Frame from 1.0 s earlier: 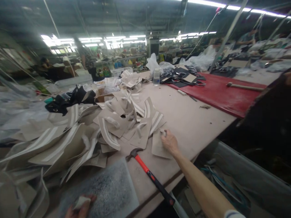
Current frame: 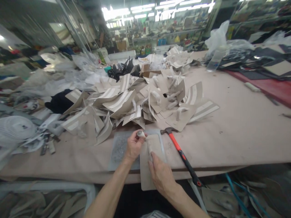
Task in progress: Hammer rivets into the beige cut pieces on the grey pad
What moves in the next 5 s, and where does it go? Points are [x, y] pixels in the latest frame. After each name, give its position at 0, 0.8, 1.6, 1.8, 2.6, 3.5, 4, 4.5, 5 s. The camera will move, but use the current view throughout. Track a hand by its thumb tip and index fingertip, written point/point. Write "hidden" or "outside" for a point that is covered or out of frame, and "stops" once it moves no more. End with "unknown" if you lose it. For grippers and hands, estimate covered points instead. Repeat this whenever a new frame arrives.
red-handled claw hammer: [181, 154] [179, 153] [176, 139] [176, 142] [186, 157] [186, 157] [186, 157] [185, 159] [172, 151]
small metal punch: [141, 134] [147, 136] [149, 139] [149, 139] [149, 138] [145, 138] [148, 138] [150, 138] [152, 142]
left hand: [145, 136]/[143, 132] [149, 137]/[149, 135] [150, 141]/[151, 139] [149, 141]/[151, 139] [151, 142]/[152, 139] [149, 140]/[148, 137] [151, 139]/[151, 137] [152, 141]/[153, 138] [153, 144]/[154, 142]
right hand: [151, 162]/[151, 153] [180, 155]/[181, 154] [177, 144]/[181, 150] [177, 146]/[180, 152] [161, 162]/[152, 153] [152, 156]/[154, 147] [165, 155]/[169, 146] [181, 153]/[180, 152] [173, 152]/[175, 156]

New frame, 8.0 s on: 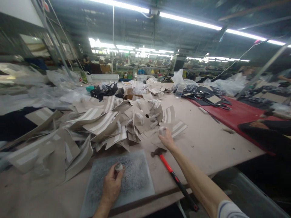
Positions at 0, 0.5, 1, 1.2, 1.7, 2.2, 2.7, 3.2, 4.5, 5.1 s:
red-handled claw hammer: [173, 174] [173, 174] [173, 174] [173, 174] [173, 174] [170, 172] [162, 158] [155, 160] [169, 172] [169, 172]
small metal punch: [119, 168] [116, 167] [117, 165] [120, 160] [129, 158] [131, 158] [133, 161] [132, 162] [116, 151] [128, 159]
beige cut piece with handle: [158, 144] [152, 160] [140, 194] [135, 192] [136, 189] [136, 191] [136, 191] [136, 191] [136, 195] [136, 193]
left hand: [123, 169]/[121, 166] [122, 168]/[119, 165] [121, 165]/[119, 161] [125, 161]/[122, 157] [133, 160]/[132, 156] [133, 161]/[133, 159] [134, 164]/[136, 161] [134, 165]/[136, 161] [121, 153]/[119, 149] [132, 160]/[130, 157]

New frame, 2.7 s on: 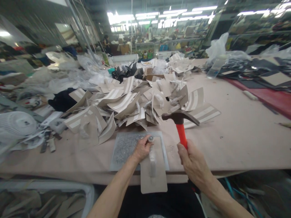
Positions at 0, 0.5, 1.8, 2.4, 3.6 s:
red-handled claw hammer: [184, 142] [176, 143] [188, 157] [188, 157] [169, 149]
small metal punch: [151, 140] [150, 141] [136, 129] [147, 137] [150, 141]
left hand: [152, 143]/[154, 141] [152, 144]/[154, 141] [141, 131]/[139, 128] [150, 139]/[149, 136] [151, 144]/[152, 142]
right hand: [177, 147]/[180, 153] [176, 145]/[177, 149] [155, 152]/[156, 145] [150, 155]/[153, 150] [171, 148]/[173, 153]

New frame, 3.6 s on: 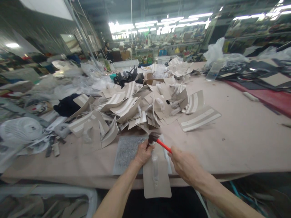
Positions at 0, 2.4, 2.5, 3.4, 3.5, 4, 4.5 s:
red-handled claw hammer: [170, 151] [191, 161] stops
small metal punch: [151, 144] [137, 147] [137, 147] [137, 145] [136, 145] [146, 138] [149, 141]
beige cut piece with handle: [200, 119] [200, 119] [200, 119] [181, 120] [163, 157] [156, 170] [156, 169]
left hand: [153, 147]/[154, 145] [140, 148]/[140, 146] [139, 148]/[140, 147] [140, 147]/[139, 144] [140, 146]/[139, 144] [150, 141]/[147, 137] [152, 143]/[151, 140]

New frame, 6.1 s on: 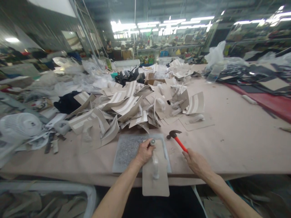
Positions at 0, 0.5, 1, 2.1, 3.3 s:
red-handled claw hammer: [186, 151] [195, 158] [195, 158] [191, 158] [181, 156]
small metal punch: [153, 143] [145, 137] [146, 137] [155, 141] [157, 143]
beige cut piece with handle: [155, 168] [155, 170] [164, 168] [160, 168] [160, 168]
left hand: [154, 146]/[155, 143] [148, 137]/[147, 137] [151, 139]/[149, 136] [156, 144]/[157, 141] [157, 147]/[159, 144]
right hand: [184, 152]/[186, 155] [157, 168]/[154, 166] [161, 155]/[163, 149] [188, 158]/[189, 159] [181, 154]/[184, 160]

